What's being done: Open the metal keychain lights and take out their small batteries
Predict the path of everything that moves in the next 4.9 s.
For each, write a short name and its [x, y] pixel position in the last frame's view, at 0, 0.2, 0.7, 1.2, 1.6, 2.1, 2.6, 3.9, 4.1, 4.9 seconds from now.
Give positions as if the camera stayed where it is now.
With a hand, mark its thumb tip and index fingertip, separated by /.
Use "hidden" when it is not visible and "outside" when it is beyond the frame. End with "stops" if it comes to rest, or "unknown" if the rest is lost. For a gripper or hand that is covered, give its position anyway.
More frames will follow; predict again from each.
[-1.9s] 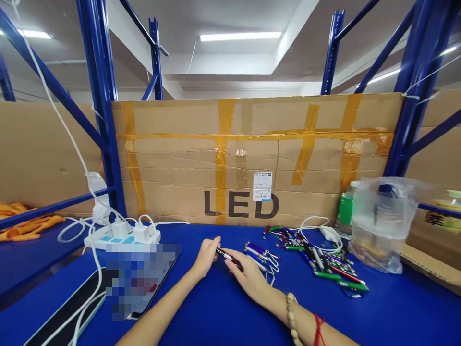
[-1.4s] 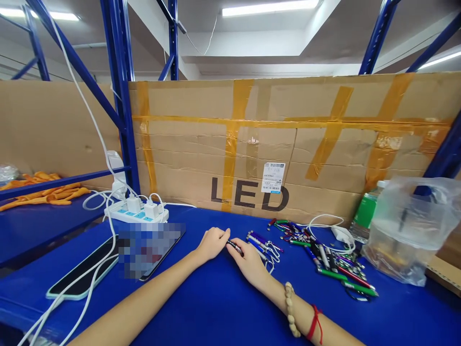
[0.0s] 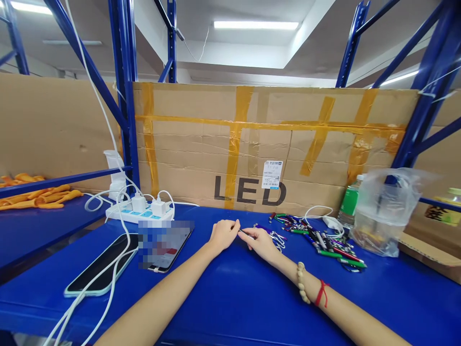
black metal keychain light: [247, 235] [246, 233] [229, 234] [228, 233] [221, 241] [224, 241] [230, 253] stops
bunch of blue, purple and silver keychain lights: [272, 236] [272, 236] [272, 236] [272, 236] [272, 236] [272, 236] [261, 234] [252, 239] [249, 240] [236, 235]
left hand: [239, 220]/[235, 236] [233, 216]/[234, 232] [222, 210]/[233, 217] [221, 211]/[235, 220] [223, 212]/[236, 222] [222, 212]/[232, 220] [216, 210]/[228, 220] [236, 226]/[233, 220] [230, 224]/[225, 221] [241, 232]/[238, 223]
right hand: [239, 232]/[239, 242] [241, 232]/[238, 231] [231, 230]/[227, 229] [233, 225]/[230, 224] [231, 230]/[228, 230] [230, 230]/[230, 233] [248, 239]/[259, 220] [262, 251]/[258, 229] [266, 252]/[264, 241] [239, 242]/[236, 230]

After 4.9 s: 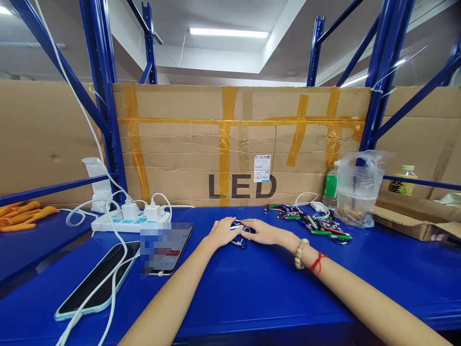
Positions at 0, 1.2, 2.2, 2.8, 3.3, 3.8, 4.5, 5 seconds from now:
black metal keychain light: [237, 243] [236, 236] [240, 232] [240, 232] [236, 226] [240, 221] stops
bunch of blue, purple and silver keychain lights: [237, 229] [220, 218] [212, 218] stops
left hand: [241, 225]/[237, 218] [221, 219]/[220, 215] [238, 222]/[234, 228] [238, 222]/[234, 231] [238, 226]/[234, 231] [240, 219]/[239, 225] [235, 215]/[237, 224] [238, 215]/[238, 222]
right hand: [241, 235]/[236, 224] [238, 238]/[237, 237] [240, 233]/[241, 231] [239, 235]/[242, 233] [242, 230]/[236, 223] [243, 219]/[245, 229] [240, 221]/[236, 218] [243, 217]/[235, 213]

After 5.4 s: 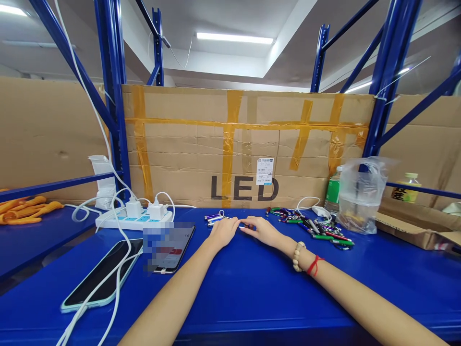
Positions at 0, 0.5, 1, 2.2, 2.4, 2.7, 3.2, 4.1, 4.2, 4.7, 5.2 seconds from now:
black metal keychain light: [242, 225] [247, 227] [249, 219] [248, 220] [252, 220] [258, 221] [254, 225] [248, 230] [248, 230] [238, 232] [238, 232]
left hand: [239, 220]/[238, 228] [242, 222]/[239, 232] [241, 219]/[241, 225] [245, 222]/[242, 221] [245, 222]/[242, 221] [246, 222]/[244, 222] [246, 226]/[243, 225] [241, 226]/[242, 226] [240, 224]/[241, 225] [226, 215]/[226, 216] [225, 222]/[223, 219]
right hand: [241, 228]/[238, 226] [242, 230]/[246, 236] [245, 220]/[241, 226] [243, 214]/[240, 217] [243, 214]/[240, 217] [243, 214]/[240, 218] [245, 218]/[243, 220] [246, 225]/[244, 227] [246, 224]/[245, 226] [243, 225]/[242, 225] [241, 228]/[240, 228]

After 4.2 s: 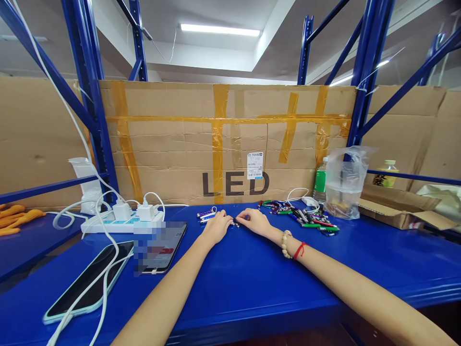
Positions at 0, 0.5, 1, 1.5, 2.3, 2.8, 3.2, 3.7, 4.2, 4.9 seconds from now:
black metal keychain light: [233, 224] [223, 227] [223, 227] [223, 227] [223, 227] [223, 227] [223, 227] [223, 227] hidden hidden
left hand: [232, 219]/[234, 220] [218, 211]/[218, 212] [218, 218]/[215, 215] [217, 216]/[218, 216] [231, 210]/[235, 205] [232, 210]/[228, 217] [233, 210]/[230, 213] [231, 210]/[231, 212] [229, 210]/[228, 214] [230, 212]/[230, 216]
right hand: [237, 218]/[237, 221] [235, 220]/[234, 220] [232, 223]/[232, 223] [233, 221]/[232, 221] [236, 211]/[235, 218] [235, 213]/[229, 209] [234, 216]/[230, 216] [233, 215]/[231, 214] [234, 218]/[230, 211] [236, 217]/[236, 222]

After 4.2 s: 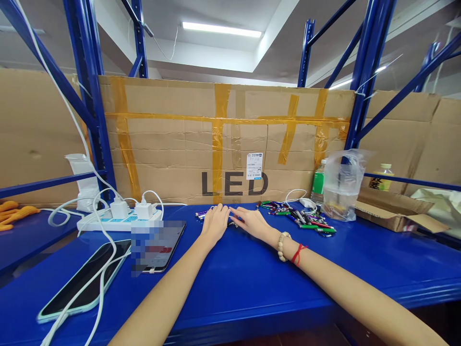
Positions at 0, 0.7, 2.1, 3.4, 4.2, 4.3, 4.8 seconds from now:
left hand: [228, 210]/[227, 214] [229, 212]/[228, 216] [236, 214]/[233, 214] [225, 205]/[224, 205] [225, 210]/[224, 212] [226, 210]/[225, 212] [233, 211]/[235, 211]
right hand: [233, 218]/[229, 211] [234, 217]/[235, 221] [238, 209]/[232, 207] [240, 209]/[234, 209] [242, 215]/[238, 214] [242, 214]/[237, 214] [236, 208]/[233, 207]

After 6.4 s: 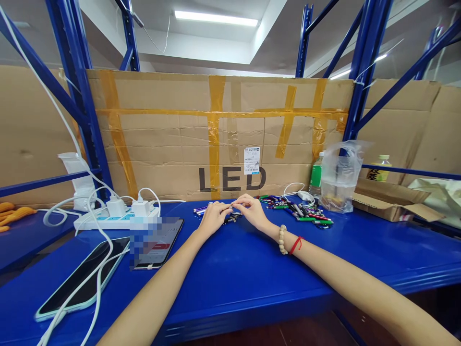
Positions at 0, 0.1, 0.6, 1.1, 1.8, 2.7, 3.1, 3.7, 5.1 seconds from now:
silver metal keychain light: [229, 209] [228, 209] [224, 217] [225, 218] [225, 218] [224, 220] [224, 220] [224, 220] hidden
left hand: [231, 209]/[234, 212] [230, 208]/[232, 210] [227, 215]/[229, 214] [229, 214]/[227, 215] [226, 210]/[224, 214] [217, 212]/[212, 210] [216, 212]/[211, 214] [225, 204]/[225, 206] [229, 205]/[225, 208]
right hand: [233, 203]/[232, 205] [233, 203]/[232, 205] [235, 202]/[234, 204] [236, 206]/[235, 208] [234, 209]/[237, 214] [234, 215]/[236, 216] [235, 211]/[236, 214] [230, 214]/[229, 207] [233, 205]/[226, 202]

